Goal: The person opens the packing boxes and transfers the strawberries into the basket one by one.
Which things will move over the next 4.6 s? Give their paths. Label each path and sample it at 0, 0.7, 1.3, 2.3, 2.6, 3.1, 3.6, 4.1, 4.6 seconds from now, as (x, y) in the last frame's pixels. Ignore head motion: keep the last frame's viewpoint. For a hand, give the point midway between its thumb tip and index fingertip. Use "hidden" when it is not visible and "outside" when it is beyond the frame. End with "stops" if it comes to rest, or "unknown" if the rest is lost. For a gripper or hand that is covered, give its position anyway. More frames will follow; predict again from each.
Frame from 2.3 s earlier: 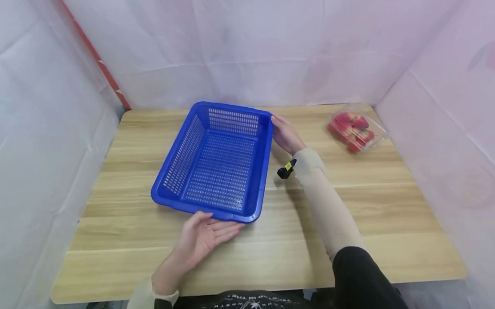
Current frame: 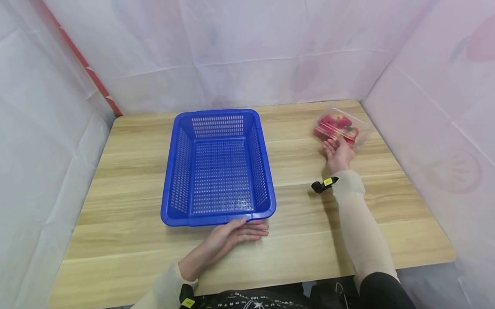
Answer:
clear plastic strawberry box: (340, 129) (331, 149) (331, 163) (331, 163) (331, 163) (327, 160) stops
left hand: (262, 223) (262, 224) (270, 233) (320, 185) stops
right hand: (348, 136) (344, 164) (350, 179) (322, 182) (322, 181) (323, 181) (323, 179) (333, 141) (313, 102)

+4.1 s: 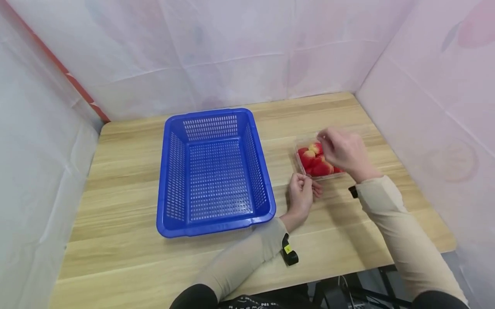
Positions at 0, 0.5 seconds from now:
right hand: (332, 137) (308, 98)

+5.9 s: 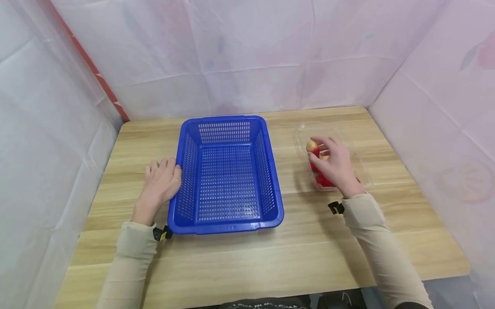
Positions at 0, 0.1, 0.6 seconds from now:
red strawberry with pale top: (313, 149) (307, 144) (267, 131)
right hand: (321, 146) (314, 142) (271, 129)

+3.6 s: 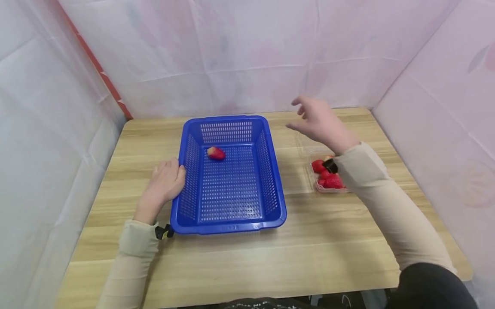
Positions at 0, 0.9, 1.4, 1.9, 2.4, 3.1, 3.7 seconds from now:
red strawberry with pale top: (329, 160) (333, 161) (333, 161) (332, 162) (329, 154) (292, 132) (252, 127)
right hand: (298, 114) (345, 164) (344, 162) (345, 164) (339, 157) (300, 135) (258, 130)

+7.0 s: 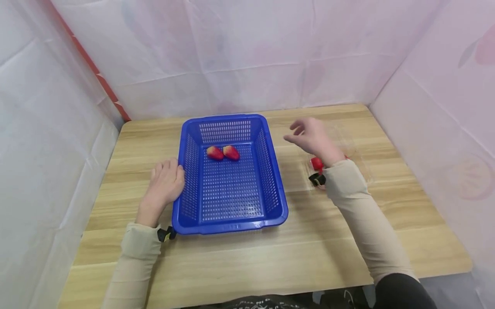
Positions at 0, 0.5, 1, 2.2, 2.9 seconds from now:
small red strawberry: (317, 163) (317, 163) (318, 162) (318, 156) (283, 137)
right hand: (297, 133) (327, 153) (330, 162) (331, 158) (293, 138)

